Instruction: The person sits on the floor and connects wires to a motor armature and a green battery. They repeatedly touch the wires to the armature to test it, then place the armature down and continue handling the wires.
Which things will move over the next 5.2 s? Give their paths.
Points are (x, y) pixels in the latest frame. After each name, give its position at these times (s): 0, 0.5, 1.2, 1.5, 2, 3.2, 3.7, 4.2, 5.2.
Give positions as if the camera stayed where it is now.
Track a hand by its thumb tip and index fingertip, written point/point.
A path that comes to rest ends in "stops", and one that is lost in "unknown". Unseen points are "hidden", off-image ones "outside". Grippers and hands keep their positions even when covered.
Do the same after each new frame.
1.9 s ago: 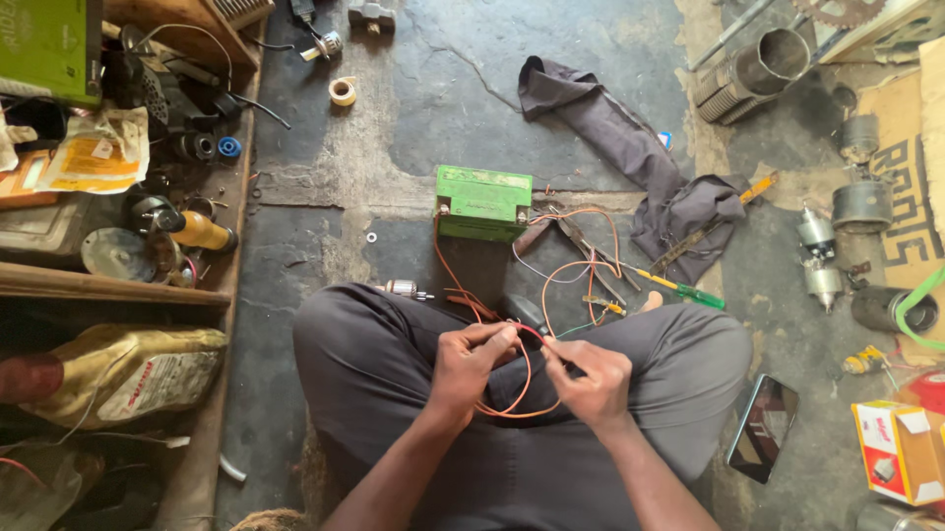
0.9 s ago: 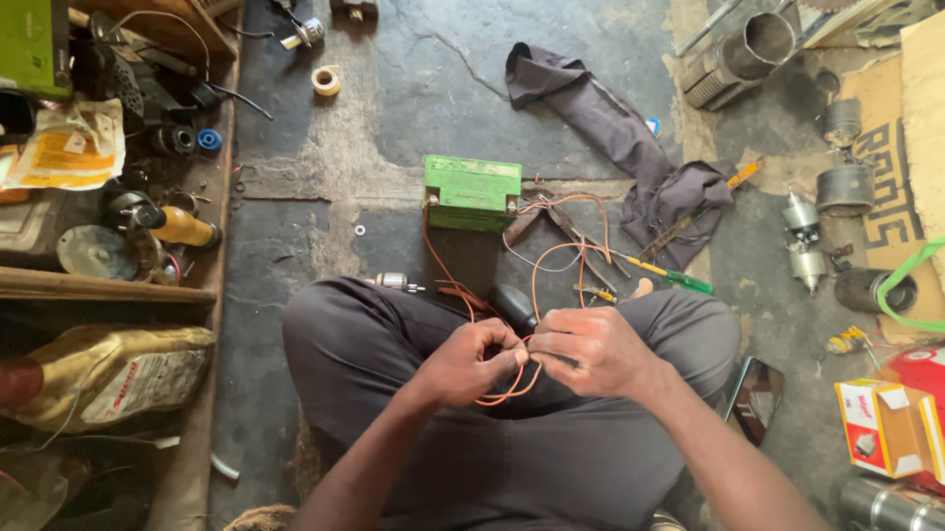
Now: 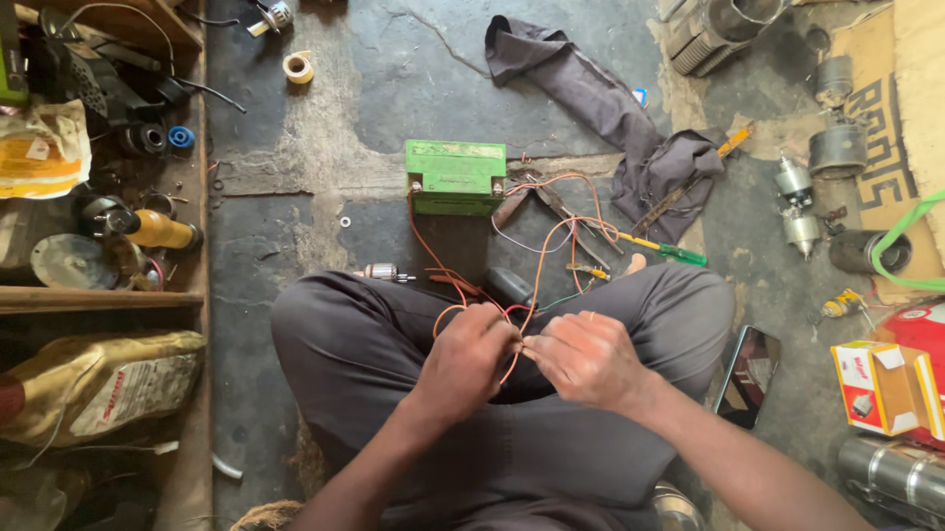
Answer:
orange and red test wires: (517, 332) (513, 328) (503, 362) (497, 363) (496, 351) (490, 327) (480, 341) (498, 331) (494, 341)
purple wire with metal probe: (517, 245) (517, 245) (517, 245) (517, 245) (512, 247) (746, 126) (499, 227) (564, 186) (625, 237)
left hand: (513, 350)/(512, 339) (512, 356)/(514, 337) (495, 426)/(497, 411) (488, 442)/(497, 411) (492, 383)/(470, 361) (454, 253)/(455, 246) (484, 266)/(492, 257) (387, 281)/(384, 257) (405, 269)/(400, 214)
right hand: (534, 355)/(534, 344) (540, 371)/(542, 333) (553, 356)/(551, 353) (573, 203)/(566, 195) (556, 212)/(549, 197) (708, 197)/(704, 189) (504, 264)/(502, 255) (569, 226)/(563, 232) (624, 262)/(611, 265)

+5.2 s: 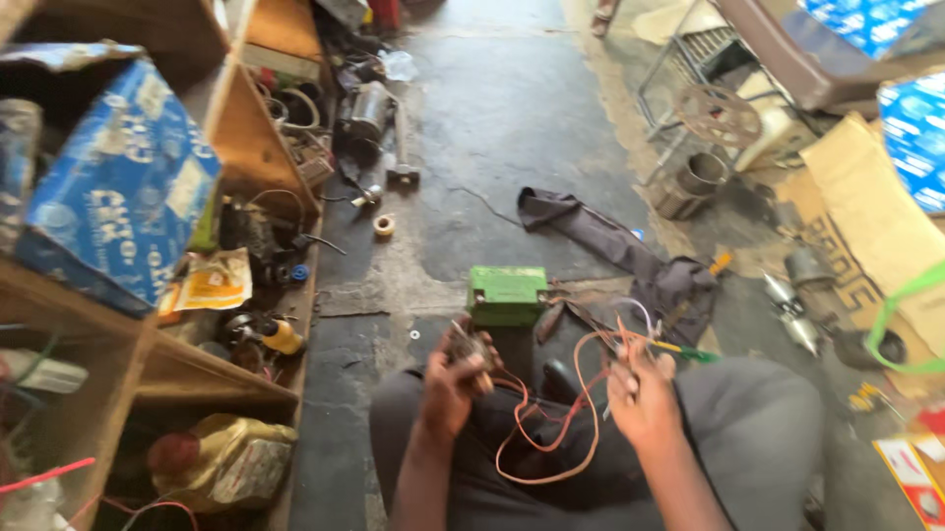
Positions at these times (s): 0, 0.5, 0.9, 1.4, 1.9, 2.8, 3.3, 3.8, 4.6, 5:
metal motor armature: (467, 351) (506, 391) (550, 394) (567, 376) (532, 378) (524, 376) (515, 362) (536, 359) (518, 358) (476, 350)
orange and red test wires: (549, 420) (544, 431) (556, 425) (573, 411) (558, 423) (558, 417) (559, 415) (566, 413) (552, 410) (552, 410)
purple wire with metal probe: (632, 305) (564, 321) (556, 328) (647, 307) (607, 331) (628, 343) (659, 332) (640, 314) (653, 316) (612, 301)
left hand: (476, 359)/(469, 321) (515, 382)/(515, 371) (537, 370)/(543, 371) (542, 341)/(554, 351) (512, 351)/(523, 353) (499, 351)/(511, 351) (485, 341)/(502, 340) (515, 353)/(512, 332) (490, 364)/(513, 334) (451, 342)/(469, 329)
right hand: (646, 349)/(636, 353) (555, 378)/(564, 374) (563, 376)/(572, 371) (656, 359)/(643, 370) (558, 390)/(563, 383) (578, 376)/(584, 371) (598, 368)/(600, 364) (595, 359)/(589, 348) (608, 357)/(605, 349) (598, 344)/(587, 335)

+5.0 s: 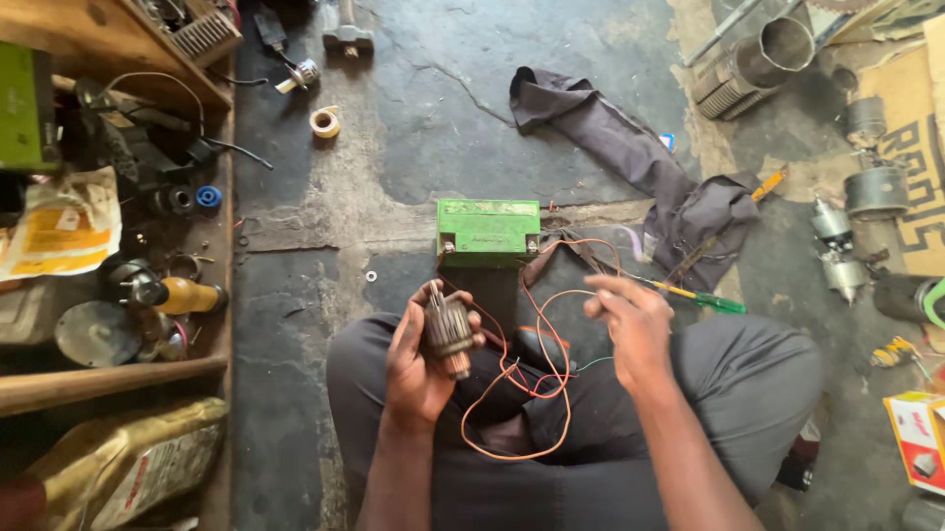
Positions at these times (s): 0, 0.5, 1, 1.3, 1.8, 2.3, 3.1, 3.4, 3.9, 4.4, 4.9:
metal motor armature: (447, 329) (424, 346) (482, 406) (514, 298) (484, 309) (448, 311) (496, 382) (499, 385) (496, 385) (489, 367) (491, 365)
orange and red test wires: (532, 381) (531, 383) (587, 346) (673, 326) (732, 375) (643, 345) (538, 349) (539, 347) (538, 336) (519, 307) (518, 310)
purple wire with metal probe: (628, 236) (590, 230) (749, 192) (859, 279) (942, 281) (854, 277) (580, 299) (571, 308) (565, 296) (621, 304) (623, 300)
black and amber indicator lamp: (540, 348) (540, 348) (540, 348) (545, 321) (568, 297) (535, 300) stops
left hand: (413, 307)/(438, 283) (392, 319)/(431, 308) (511, 398)/(515, 385) (542, 310)/(532, 264) (493, 333)/(472, 308) (473, 329)/(459, 298) (483, 350)/(504, 348) (492, 350)/(506, 352) (490, 341)/(503, 355) (467, 327)/(485, 333) (467, 329)/(486, 336)
right hand: (603, 293)/(591, 280) (526, 287)/(522, 272) (731, 245)/(744, 224) outside outside/(927, 308) (728, 344)/(730, 332) (564, 346)/(566, 335) (566, 345)/(568, 332) (589, 322)/(578, 316) (536, 384)/(530, 376) (538, 357)/(537, 344)

